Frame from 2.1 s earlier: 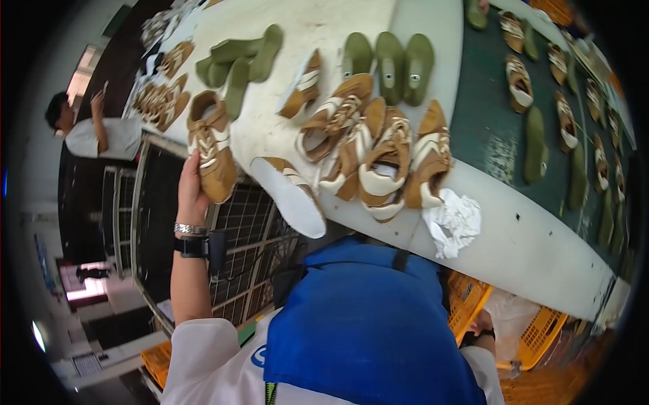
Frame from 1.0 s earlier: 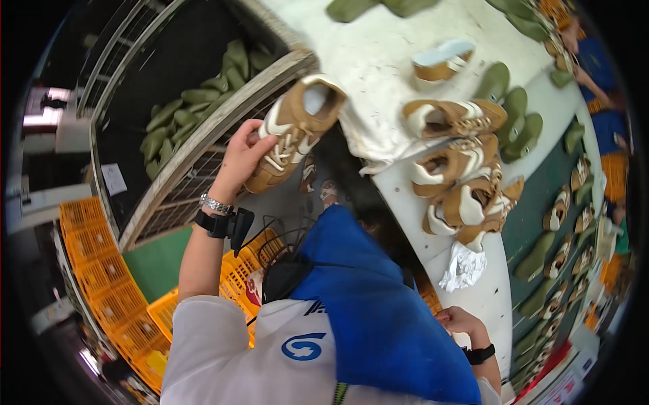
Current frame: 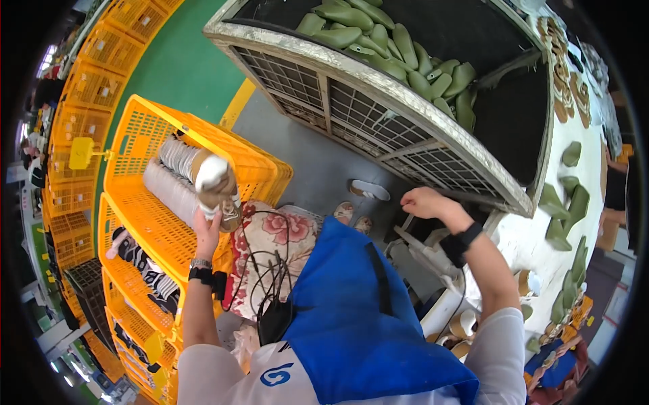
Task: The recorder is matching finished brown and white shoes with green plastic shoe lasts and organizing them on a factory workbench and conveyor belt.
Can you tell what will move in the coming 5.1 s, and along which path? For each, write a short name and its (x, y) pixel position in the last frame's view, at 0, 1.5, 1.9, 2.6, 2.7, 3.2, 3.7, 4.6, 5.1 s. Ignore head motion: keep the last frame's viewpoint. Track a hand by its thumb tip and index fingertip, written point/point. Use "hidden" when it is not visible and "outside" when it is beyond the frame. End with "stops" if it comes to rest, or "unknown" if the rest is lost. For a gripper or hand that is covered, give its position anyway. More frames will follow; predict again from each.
brown and white sneaker: (218, 190) hidden hidden hidden (395, 81) (531, 312) (511, 316) stops
brown and white sneaker: (369, 190) (374, 193) (346, 206) (480, 275) (527, 313) outside (450, 377) (453, 372) (453, 372)
brown and white sneaker: (527, 282) (527, 282) (527, 282) (527, 282) (527, 282) (527, 283) (527, 284) (516, 276) (511, 265)
green plastic shoe last: (489, 353) (489, 353) (489, 353) (489, 353) (489, 353) (489, 353) (489, 353) (491, 356) (451, 387)
left hand: (217, 211)/(209, 202) (231, 219)/(227, 219) (226, 237)/(218, 236) (261, 178)/(248, 156) (317, 145)/(299, 122) (535, 298)/(535, 294) (518, 283)/(524, 276) (504, 280)/(515, 266) (500, 265)/(510, 255)
right hand: (405, 209)/(404, 204) (367, 201)/(364, 185) (354, 211)/(354, 198) (458, 293)/(486, 258) (498, 325)/(543, 299) outside (425, 388)/(429, 386) (486, 349)/(491, 351) (443, 384)/(448, 384)

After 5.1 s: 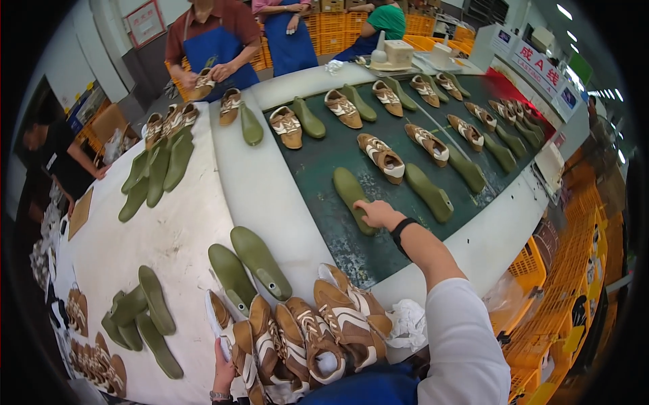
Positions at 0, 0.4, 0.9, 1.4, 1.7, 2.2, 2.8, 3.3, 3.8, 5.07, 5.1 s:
brown and white sneaker: (348, 324) (348, 324) (348, 324) (348, 324) (348, 324) (348, 324) (336, 315) stops
brown and white sneaker: (357, 297) (357, 297) (360, 299) (359, 282) (354, 221) (328, 168) (321, 176) stops
brown and white sneaker: (220, 322) (217, 323) (214, 320) (217, 315) (218, 317) (225, 325) (232, 345) stops
green plastic shoe last: (353, 199) (366, 222) stops
green plastic shoe last: (261, 262) (261, 262) (261, 262) (261, 262) (261, 262) (261, 262) (261, 262) (261, 262) (247, 250) (295, 226) (296, 225)
green plastic shoe last: (232, 276) (232, 276) (232, 276) (232, 276) (232, 276) (232, 276) (232, 276) (232, 276) (226, 279) (267, 238) (268, 238)
green plastic shoe last: (156, 300) (156, 300) (156, 300) (156, 300) (156, 300) (156, 300) (156, 300) (150, 293) (182, 279) (245, 252) (245, 252)
left hand: (237, 354)/(219, 340) (235, 352)/(217, 338) (236, 351)/(220, 335) (237, 346)/(222, 331) (239, 348)/(222, 336) (246, 358)/(226, 345) (222, 349)/(205, 336) (174, 315)/(153, 308) (198, 308)/(183, 286) (169, 294)/(151, 280) (168, 307)/(146, 295)
right hand: (361, 216)/(354, 205) (377, 244)/(367, 228) (390, 334)/(383, 305) (385, 311)/(394, 294) (361, 235)/(366, 224) (332, 198)/(324, 189) (363, 329)/(351, 309) (338, 300)/(330, 285) (242, 295)/(247, 265) (278, 250)/(292, 225) (279, 250)/(294, 226)

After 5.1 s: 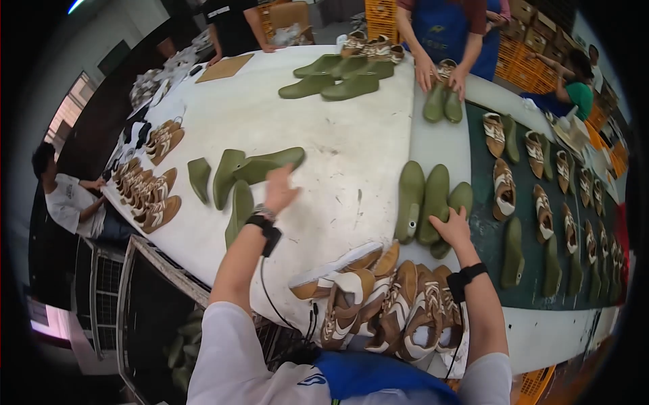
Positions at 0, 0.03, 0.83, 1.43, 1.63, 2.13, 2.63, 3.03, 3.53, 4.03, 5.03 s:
green plastic shoe last: (239, 211) (239, 211) (309, 202) (381, 203) stops
green plastic shoe last: (269, 164) (269, 164) (269, 164) (269, 164) (269, 164) (269, 164) (269, 164) (274, 167) (296, 178) (354, 201) (354, 201)
green plastic shoe last: (226, 177) (226, 177) (226, 177) (226, 177) (226, 177) (226, 177) (226, 177) (226, 177) (226, 177) (231, 169) (315, 203)
left hand: (298, 188)/(289, 164) (283, 197)/(269, 174) (304, 228)/(294, 215) (246, 200)/(240, 193) (226, 228)/(224, 220) (129, 232)/(128, 215) unknown
right hand: (432, 220)/(452, 208) (433, 220)/(452, 209) (423, 217)/(439, 212) (431, 219)/(451, 213) (431, 216)/(453, 209) (434, 205)/(454, 198) (432, 208)/(452, 203) (437, 217)/(457, 213) (428, 217)/(444, 215) (437, 221)/(453, 219) (433, 220)/(449, 218)

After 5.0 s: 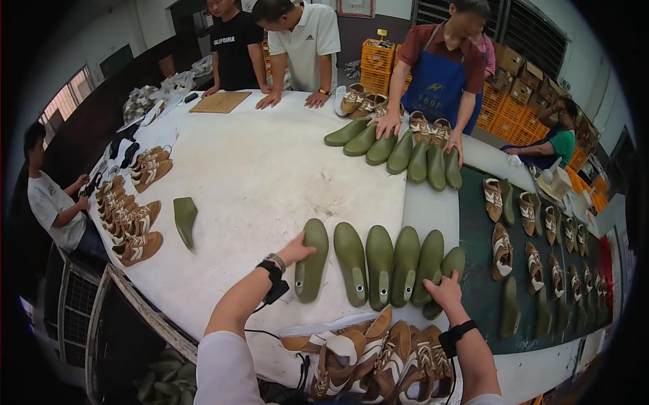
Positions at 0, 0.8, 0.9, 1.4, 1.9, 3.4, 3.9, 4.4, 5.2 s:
green plastic shoe last: (186, 221) (191, 219) (202, 222) (280, 248) (302, 256) (294, 253) stops
left hand: (314, 246)/(299, 226) (193, 247)/(186, 245) (191, 245)/(187, 245) (271, 232)/(264, 217) (304, 287)/(305, 255) outside outside/(496, 379) outside/(397, 404) (313, 368)/(316, 357)
right hand: (428, 283)/(442, 280) (429, 283)/(444, 281) (426, 280)/(441, 279) (422, 279)/(435, 278) (444, 294)/(453, 277) outside outside (428, 403)/outside (438, 371)/(435, 365)

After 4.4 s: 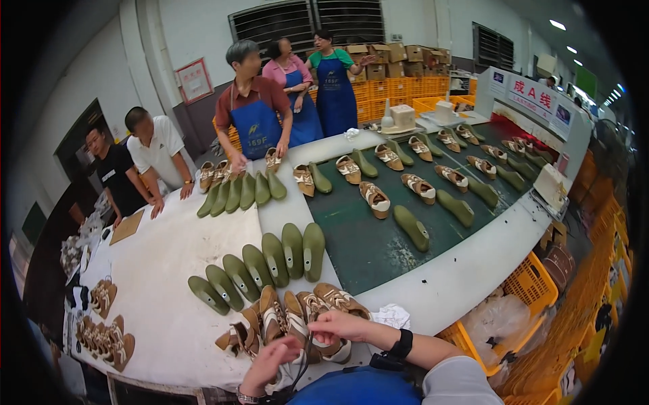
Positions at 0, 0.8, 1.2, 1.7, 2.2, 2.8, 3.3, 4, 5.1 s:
brown and white sneaker: (342, 302) (342, 302) (342, 302) (342, 302) (342, 302) (342, 302) (337, 302) (352, 260) (336, 223)
green plastic shoe last: (313, 251) (313, 251) (310, 249) (336, 249) (367, 251) stops
left hand: (283, 345)/(291, 337) (230, 341)/(230, 334) (245, 344)/(244, 341) (183, 347)/(190, 335) (204, 345)/(209, 336) (256, 349)/(246, 340) (254, 342)/(248, 335) (253, 343)/(246, 336) (263, 356)/(256, 347)
right hand: (308, 324)/(315, 337) (329, 306)/(329, 304) (310, 266)/(311, 252) (342, 256)/(340, 246) (372, 267)/(368, 256) (292, 270)/(287, 258) (355, 321)/(351, 314) (362, 292)/(364, 287) (340, 264)/(334, 260)

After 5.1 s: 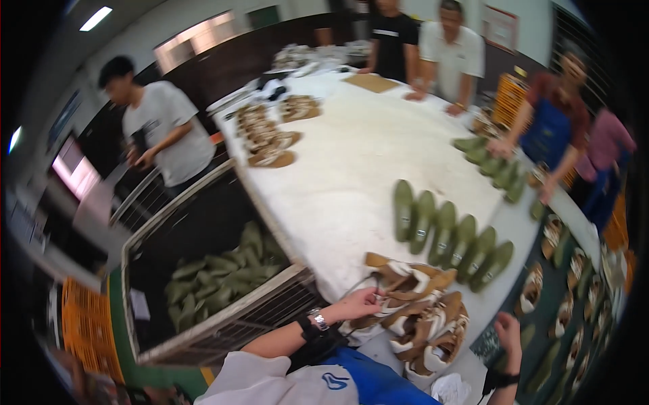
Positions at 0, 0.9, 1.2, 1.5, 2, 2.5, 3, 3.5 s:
brown and white sneaker: (443, 342) (443, 342) (443, 342) (443, 342) (441, 345) (456, 331) stops
left hand: (380, 311)/(384, 297) (226, 313)/(227, 303) (330, 284)/(336, 264) (392, 317)/(400, 284) (402, 316)/(410, 288) stops
right hand: (498, 325)/(500, 315) (413, 295)/(407, 284) (427, 328)/(425, 314) (451, 382)/(456, 370) (429, 372)/(436, 370) (444, 352)/(461, 351) (443, 349)/(455, 347) (437, 348)/(452, 347)

